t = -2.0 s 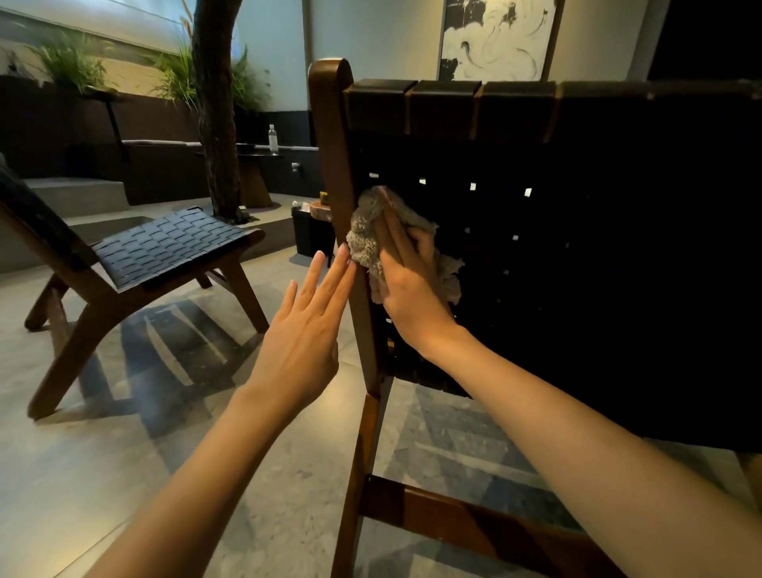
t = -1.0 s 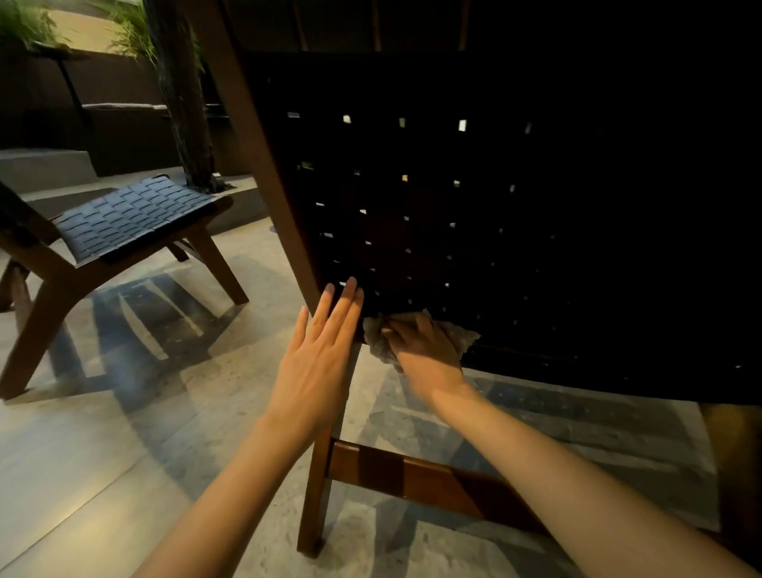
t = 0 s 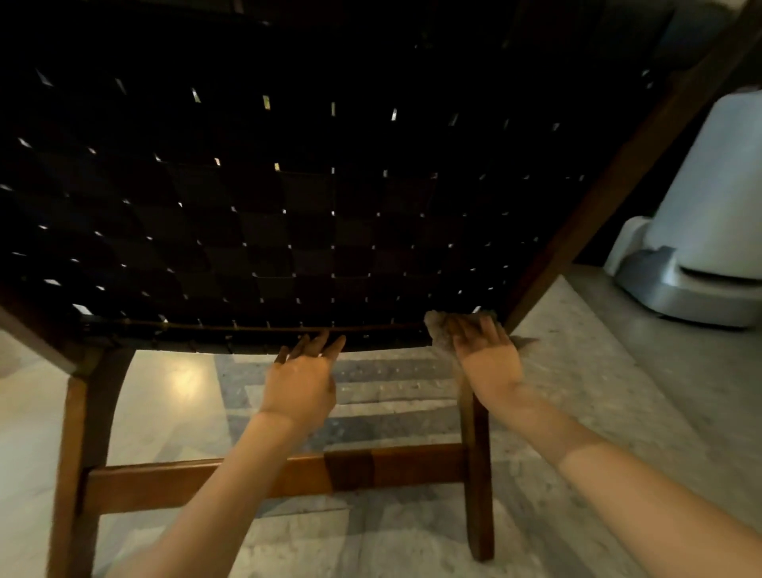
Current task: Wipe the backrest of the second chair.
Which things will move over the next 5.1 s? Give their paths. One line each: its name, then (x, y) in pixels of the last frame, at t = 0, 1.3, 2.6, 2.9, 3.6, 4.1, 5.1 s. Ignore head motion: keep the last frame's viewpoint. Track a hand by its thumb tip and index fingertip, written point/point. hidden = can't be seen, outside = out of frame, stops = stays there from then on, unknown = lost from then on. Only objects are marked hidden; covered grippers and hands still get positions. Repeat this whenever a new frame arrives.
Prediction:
gray cleaning cloth: (458, 331) (519, 317) (489, 355) (467, 416) (425, 412) (416, 348) (325, 342)
left hand: (334, 365)/(340, 321) (332, 358)/(339, 308) (344, 376)/(356, 329) (345, 376)/(357, 329) (419, 387)/(427, 377) (389, 315)/(386, 296) (243, 346)/(281, 328)
right hand: (462, 339)/(452, 310) (498, 329)/(491, 290) (477, 368)/(482, 333) (472, 395)/(467, 357) (449, 384)/(439, 353) (453, 320)/(450, 299) (342, 363)/(340, 333)

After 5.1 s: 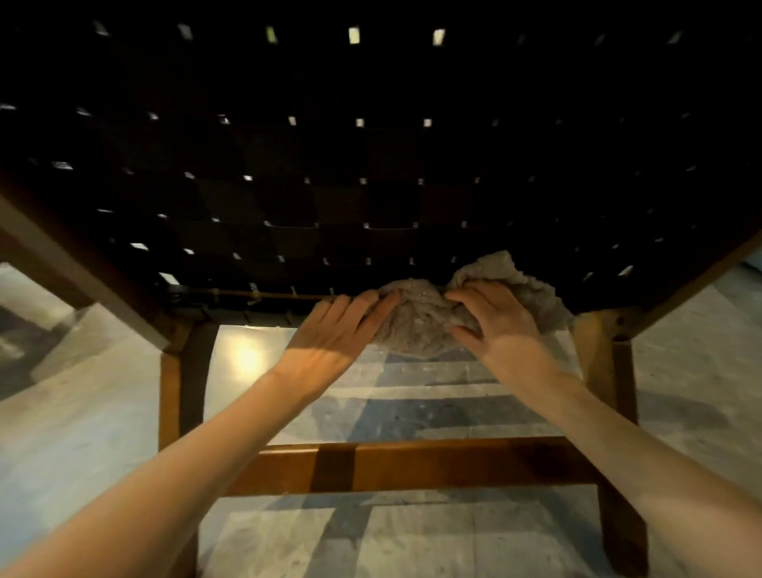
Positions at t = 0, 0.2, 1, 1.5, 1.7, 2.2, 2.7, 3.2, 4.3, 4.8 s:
gray cleaning cloth: (441, 312) (329, 310) (399, 347) (525, 399) (548, 388) (555, 341) (458, 356) (284, 367) (176, 379) outside
left hand: (349, 317)/(386, 295) (232, 323)/(265, 289) (355, 355)/(347, 309) (516, 359)/(502, 334) (507, 369)/(514, 339) (432, 336)/(454, 301) (311, 360)/(343, 308) (191, 380)/(222, 327) (116, 370)/(107, 322) outside
right hand: (456, 338)/(455, 302) (345, 341)/(342, 305) (434, 337)/(421, 308) (532, 388)/(553, 354) (563, 378)/(594, 364) (587, 326)/(608, 321) (482, 355)/(518, 328) (307, 357)/(310, 357) (195, 363)/(189, 342) outside

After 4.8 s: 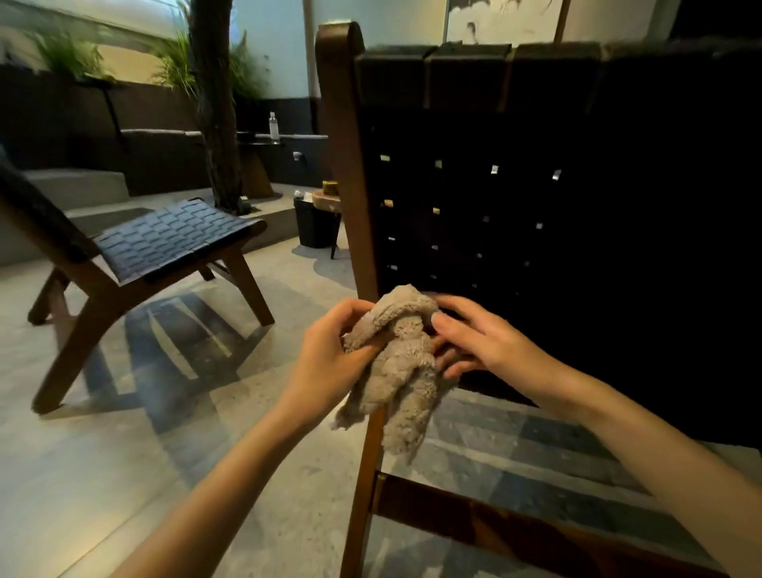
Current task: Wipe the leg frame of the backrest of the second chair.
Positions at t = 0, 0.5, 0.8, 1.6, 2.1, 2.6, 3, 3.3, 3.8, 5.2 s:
gray cleaning cloth: (395, 360) (340, 206) (348, 143) (386, 306) (390, 380) (388, 392) (384, 418) (375, 463) (385, 397) (364, 505)
left hand: (390, 336)/(392, 314) (281, 143)/(271, 123) (304, 69)/(285, 56) (365, 279)/(369, 260) (372, 359)/(377, 348) (374, 379)/(387, 380) (374, 393)/(388, 397) (365, 455)/(380, 455) (379, 387)/(386, 369) (358, 558)/(348, 534)
right hand: (425, 328)/(413, 301) (405, 150)/(417, 141) (350, 159)/(408, 127) (376, 318)/(382, 298) (384, 393)/(395, 374) (381, 396)/(376, 396) (374, 413)/(376, 408) (369, 461)/(371, 451) (384, 394)/(380, 407) (374, 499)/(368, 465)

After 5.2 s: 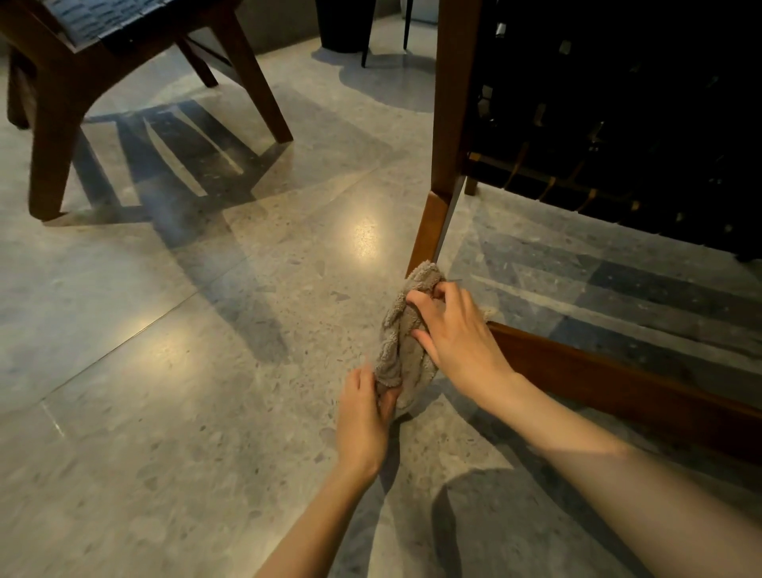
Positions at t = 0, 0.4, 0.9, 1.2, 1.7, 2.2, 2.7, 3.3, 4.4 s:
gray cleaning cloth: (405, 336) (440, 325) (422, 326) (446, 328) (641, 380) outside (688, 403) (511, 432) (571, 411)
left hand: (395, 387)/(383, 363) (421, 324)/(385, 273) (407, 348)/(401, 322) (429, 371)/(431, 309) (636, 400)/(658, 346) outside (635, 404)/(640, 378) (486, 436)/(470, 431) (527, 401)/(529, 388)
right hand: (418, 330)/(412, 293) (475, 314)/(476, 308) (416, 347)/(438, 296) (435, 347)/(454, 302) (654, 403)/(661, 362) outside (743, 444)/(733, 405) (546, 464)/(569, 472) (631, 435)/(606, 421)

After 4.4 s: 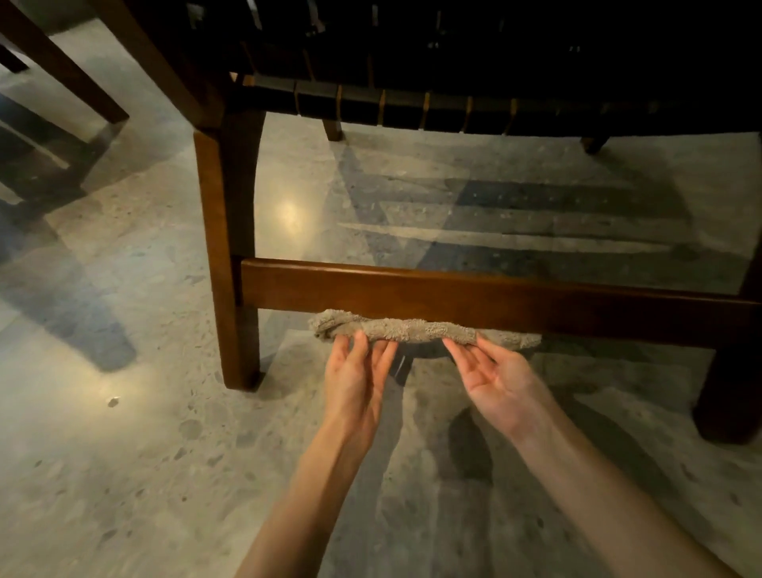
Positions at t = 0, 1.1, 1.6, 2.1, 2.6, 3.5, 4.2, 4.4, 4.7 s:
gray cleaning cloth: (417, 331) (499, 339) (316, 342) (226, 341) (227, 340) (264, 131) (327, 121) (409, 133) (535, 130)
left hand: (370, 333)/(372, 320) (447, 336)/(441, 326) (243, 347)/(237, 340) (197, 318)/(189, 306) (191, 318)/(170, 304) (250, 246)/(226, 174) (329, 243)/(316, 201) (393, 251)/(380, 207) (488, 278)/(488, 240)
right hand: (470, 338)/(459, 332) (551, 352)/(554, 336) (364, 354)/(371, 342) (257, 324)/(251, 347) (256, 324)/(253, 329) (281, 181)/(268, 124) (358, 144)/(331, 125) (441, 146)/(406, 126) (588, 145)/(534, 126)

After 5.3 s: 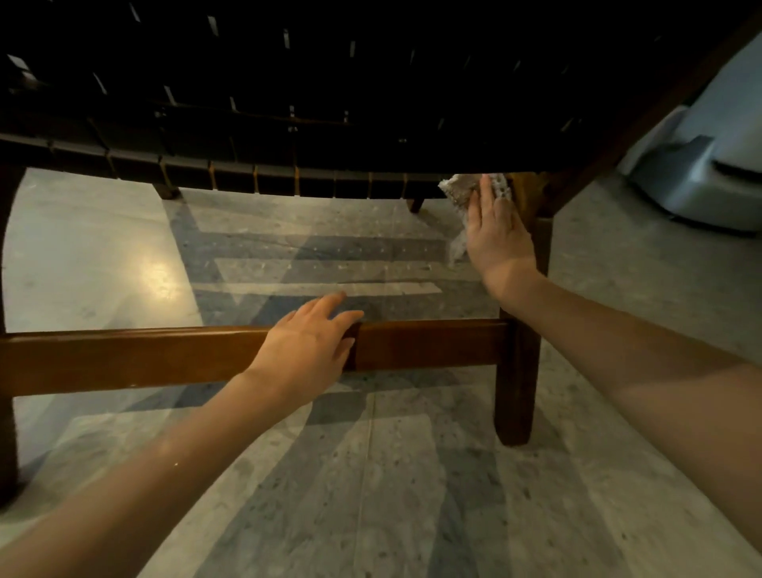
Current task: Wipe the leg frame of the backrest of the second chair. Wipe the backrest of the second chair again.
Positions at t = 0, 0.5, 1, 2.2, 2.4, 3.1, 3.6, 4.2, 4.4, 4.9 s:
gray cleaning cloth: (473, 209) (442, 283) (61, 234) hidden hidden hidden hidden hidden hidden hidden
left hand: (358, 331)/(367, 297) (288, 332)/(298, 297) (12, 297)/(22, 197) unknown
right hand: (494, 228)/(479, 184) (458, 283)/(459, 256) (117, 259)/(75, 173) unknown

